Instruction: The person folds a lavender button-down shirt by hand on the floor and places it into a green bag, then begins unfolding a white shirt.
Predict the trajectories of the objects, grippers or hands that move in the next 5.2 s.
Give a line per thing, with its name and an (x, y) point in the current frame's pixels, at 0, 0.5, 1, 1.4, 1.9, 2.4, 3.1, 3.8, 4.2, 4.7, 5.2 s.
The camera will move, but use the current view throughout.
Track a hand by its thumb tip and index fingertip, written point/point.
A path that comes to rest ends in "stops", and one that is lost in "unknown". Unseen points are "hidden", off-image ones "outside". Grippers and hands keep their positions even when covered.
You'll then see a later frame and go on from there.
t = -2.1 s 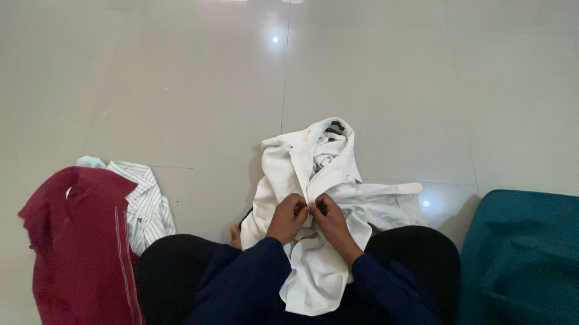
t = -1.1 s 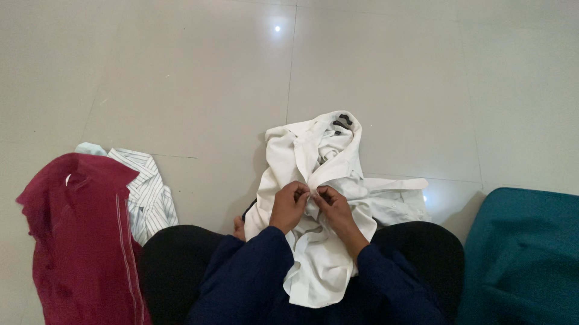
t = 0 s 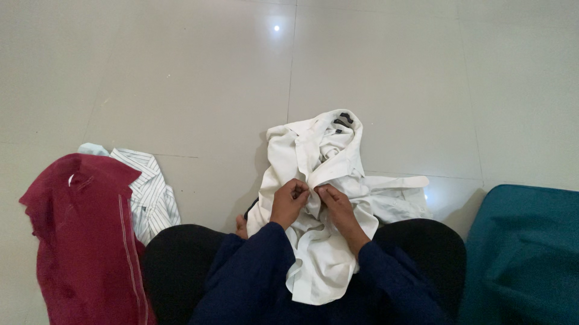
left hand: (308, 193)/(307, 191) (310, 197)/(309, 194) (315, 196)/(309, 194) (311, 194)/(307, 188) (311, 193)/(308, 187) (309, 194)/(305, 186) (304, 166)/(299, 168) (296, 186)/(296, 180) (307, 187)/(305, 181) (310, 179)/(308, 173) (313, 181)/(311, 178)
right hand: (321, 192)/(314, 194) (316, 199)/(315, 198) (314, 200)/(316, 200) (312, 199)/(315, 202) (317, 195)/(316, 196) (321, 189)/(318, 188) (329, 178)/(328, 180) (323, 179)/(328, 185) (318, 183)/(323, 189) (321, 178)/(328, 183) (316, 182)/(324, 181)

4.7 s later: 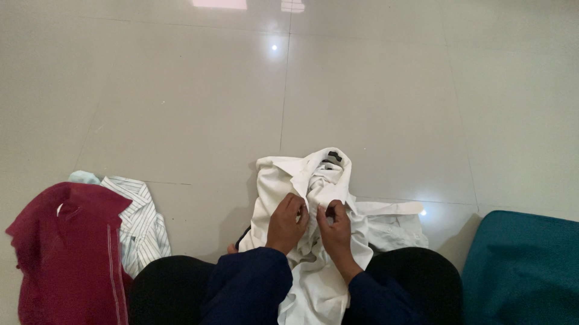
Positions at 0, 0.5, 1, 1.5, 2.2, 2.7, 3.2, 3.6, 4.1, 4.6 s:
left hand: (305, 211)/(303, 205) (309, 213)/(307, 210) (309, 211)/(308, 211) (308, 210)/(309, 210) (306, 210)/(305, 210) (310, 211)/(310, 210) (307, 210)/(308, 211) (306, 210)/(307, 213) (305, 211)/(302, 212) (303, 179)/(298, 175)
right hand: (318, 209)/(324, 213) (312, 212)/(320, 212) (313, 212)/(320, 212) (313, 214)/(320, 214) (318, 212)/(316, 213) (313, 214)/(318, 214) (311, 216)/(314, 216) (315, 212)/(313, 213) (334, 203)/(331, 206) (338, 200)/(332, 204)

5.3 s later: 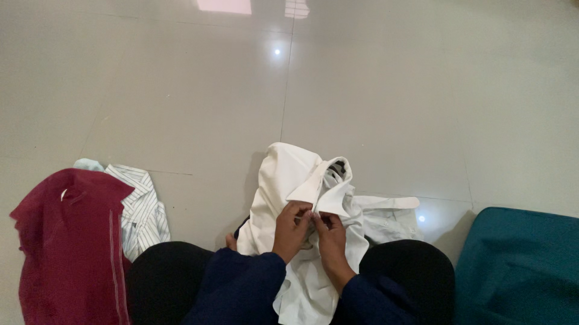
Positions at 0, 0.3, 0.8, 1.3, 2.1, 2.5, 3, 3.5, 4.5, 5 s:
right hand: (317, 216)/(316, 213) (316, 213)/(316, 209) (315, 213)/(317, 207) (315, 212)/(315, 207) (320, 206)/(324, 202) (315, 207)/(320, 202) (317, 209)/(320, 203) (314, 210)/(317, 204) stops

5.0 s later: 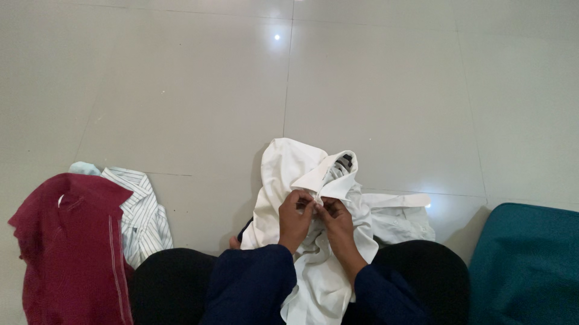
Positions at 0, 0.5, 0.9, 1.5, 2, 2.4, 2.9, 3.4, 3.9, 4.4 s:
left hand: (313, 203)/(310, 199) (311, 202)/(308, 198) (310, 200)/(307, 198) (309, 202)/(301, 204) (313, 203)/(310, 197) (315, 202)/(318, 191) (317, 202)/(315, 200) stops

